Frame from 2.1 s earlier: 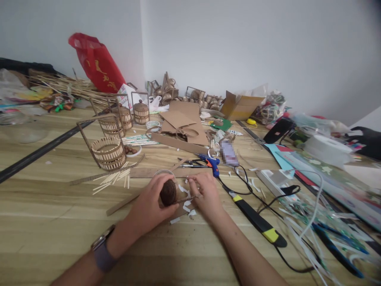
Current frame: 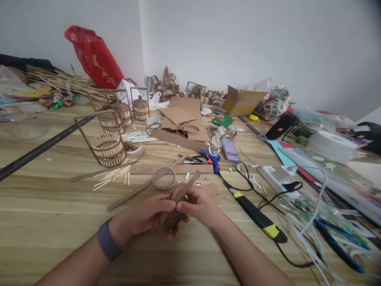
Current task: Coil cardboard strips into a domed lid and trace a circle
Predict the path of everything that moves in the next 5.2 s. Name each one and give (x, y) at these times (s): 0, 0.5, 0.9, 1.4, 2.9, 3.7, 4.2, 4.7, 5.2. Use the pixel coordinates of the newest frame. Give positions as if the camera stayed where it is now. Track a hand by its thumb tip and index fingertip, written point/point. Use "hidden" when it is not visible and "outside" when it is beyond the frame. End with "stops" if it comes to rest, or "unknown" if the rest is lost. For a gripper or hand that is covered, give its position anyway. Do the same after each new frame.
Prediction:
coiled cardboard dome: (174, 217) (170, 192) (169, 191) (169, 191) (170, 194) (171, 191) (175, 191) (173, 192) (172, 183)
short cardboard strip: (187, 187) (190, 183) (196, 185) (198, 182) (184, 177) (184, 176) (182, 179) (179, 181) (190, 186)
left hand: (177, 204)/(190, 199) (182, 201)/(181, 184) (172, 181)/(173, 173) (172, 181)/(173, 174) (172, 197)/(172, 168) (178, 192)/(168, 168) (168, 197)/(176, 177) (164, 195)/(175, 173) (174, 193)/(168, 167)
right hand: (175, 207)/(171, 203) (177, 189)/(175, 189) (181, 185)/(179, 186) (185, 181)/(183, 183) (178, 186)/(176, 194) (181, 186)/(181, 199) (182, 184)/(176, 192) (180, 184)/(181, 200) (183, 181)/(182, 194)

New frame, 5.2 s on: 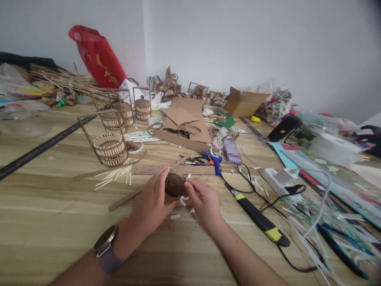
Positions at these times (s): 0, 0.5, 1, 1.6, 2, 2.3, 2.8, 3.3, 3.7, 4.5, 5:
coiled cardboard dome: (174, 184) (171, 188) (166, 185) (164, 183) (170, 193) (176, 205) (178, 208) (175, 200) (174, 198) (179, 206) (175, 206)
short cardboard strip: (192, 188) (186, 193) (184, 191) (174, 183) (180, 194) (186, 206) (189, 210) hidden hidden (191, 209) (189, 212)
thin white tape roll: (167, 175) (167, 175) (167, 175) (167, 175) (174, 171) (174, 172) (173, 176) (169, 172) (166, 171) (172, 176) (177, 178)
left hand: (176, 194)/(170, 168) (174, 194)/(172, 171) (170, 188)/(168, 168) (172, 188)/(164, 168) (176, 203)/(176, 176) (176, 222)/(180, 193) (178, 223)/(184, 192) (175, 211)/(180, 186) (174, 209)/(179, 183) (177, 219)/(183, 192) (177, 221)/(185, 191)
right hand: (185, 182)/(184, 195) (177, 187)/(185, 204) (177, 188)/(175, 197) (178, 191)/(168, 185) (187, 189)/(175, 177) (190, 187)/(177, 177) (193, 180)/(187, 170) (190, 180)/(189, 181) (197, 175)/(193, 172) (188, 185)/(187, 188) (194, 188)/(194, 191)

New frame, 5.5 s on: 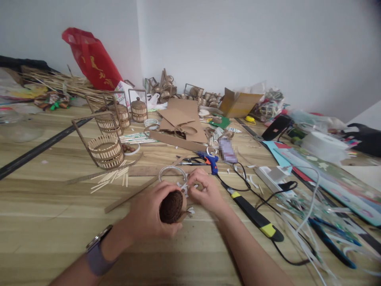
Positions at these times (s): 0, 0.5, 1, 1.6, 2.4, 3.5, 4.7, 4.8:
coiled cardboard dome: (172, 207) (172, 207) (160, 184) (167, 190) (169, 191) (171, 194) (173, 198) (173, 198)
short cardboard strip: (186, 211) (186, 212) (182, 200) (177, 188) (178, 194) (180, 196) (181, 201) (182, 201)
thin white tape roll: (173, 177) (173, 176) (166, 177) (155, 180) stops
small piece of white tape: hidden hidden (198, 167) (184, 183) (181, 186) (181, 184) (181, 189) (181, 190)
left hand: (174, 222)/(181, 191) (174, 221)/(181, 191) (169, 192)/(165, 172) (176, 200)/(173, 175) (176, 202)/(176, 176) (178, 204)/(177, 178) (179, 211)/(181, 182) (179, 212)/(181, 183)
right hand: (190, 187)/(189, 190) (190, 186)/(189, 190) (200, 169)/(200, 167) (185, 192)/(186, 183) (181, 194)/(182, 186) (181, 190)/(182, 184) (181, 198)/(177, 187) (181, 199)/(177, 186)

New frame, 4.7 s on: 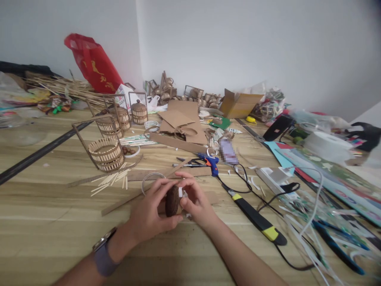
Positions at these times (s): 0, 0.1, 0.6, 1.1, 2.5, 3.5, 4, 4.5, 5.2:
coiled cardboard dome: (173, 201) (172, 201) (170, 196) (170, 195) (172, 200) (168, 189) (169, 190) stops
short cardboard strip: (181, 203) (181, 203) (187, 193) (181, 194) (188, 196) (179, 193) (179, 193) (177, 196) (177, 197)
left hand: (179, 214)/(181, 184) (179, 215)/(181, 185) (176, 206)/(173, 179) (175, 205)/(173, 178) (178, 214)/(178, 184) (164, 195)/(168, 175) (167, 196)/(169, 177) stops
right hand: (180, 201)/(177, 189) (180, 202)/(176, 188) (183, 195)/(178, 198) (184, 189)/(173, 189) (178, 205)/(173, 183) (178, 191)/(175, 193) (177, 188)/(178, 192) (177, 190)/(176, 191) (178, 192)/(173, 193)

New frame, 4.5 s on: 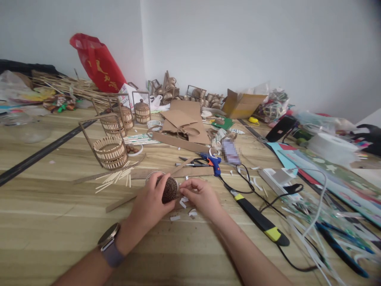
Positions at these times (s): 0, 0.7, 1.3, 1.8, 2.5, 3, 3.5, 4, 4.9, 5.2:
left hand: (168, 196)/(169, 176) (168, 194)/(170, 177) (168, 196)/(171, 178) (167, 197)/(170, 179) (168, 197)/(170, 179) (169, 197)/(170, 180) (168, 196)/(168, 176) (170, 196)/(170, 178) (175, 202)/(177, 180) (173, 196)/(171, 175)
right hand: (180, 189)/(179, 190) (181, 191)/(175, 192) (179, 192)/(176, 194) (181, 192)/(176, 195) (180, 192)/(175, 195) (180, 191)/(177, 195) (180, 191)/(174, 191) (180, 193)/(177, 196) (196, 179)/(195, 178) (184, 185)/(182, 185)

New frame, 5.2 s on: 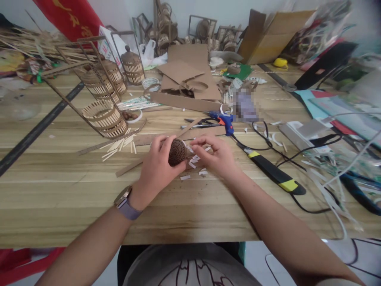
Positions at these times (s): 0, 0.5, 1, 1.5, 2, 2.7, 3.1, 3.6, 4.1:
coiled cardboard dome: (177, 152) (179, 154) (176, 151) (176, 152) (178, 152) (180, 156) (155, 138) (135, 131) (189, 168)
short cardboard strip: (189, 151) (191, 151) (189, 152) (191, 152) (192, 155) (191, 154) (193, 147) (195, 138) (197, 130)
small piece of white tape: (190, 147) (194, 141) (195, 142) hidden hidden hidden hidden hidden hidden
left hand: (182, 158)/(177, 138) (183, 161)/(181, 140) (181, 157)/(178, 136) (182, 158)/(179, 137) (184, 160)/(183, 137) (189, 163)/(186, 141) (167, 141)/(158, 127) (146, 130)/(137, 127) (194, 179)/(195, 152)
right hand: (193, 146)/(191, 147) (195, 141)/(195, 147) (198, 141)/(195, 143) (190, 148)/(191, 153) (186, 151)/(194, 152) (189, 153)/(195, 152) (188, 146)/(194, 155) (186, 148)/(193, 157) (193, 138)/(189, 144)

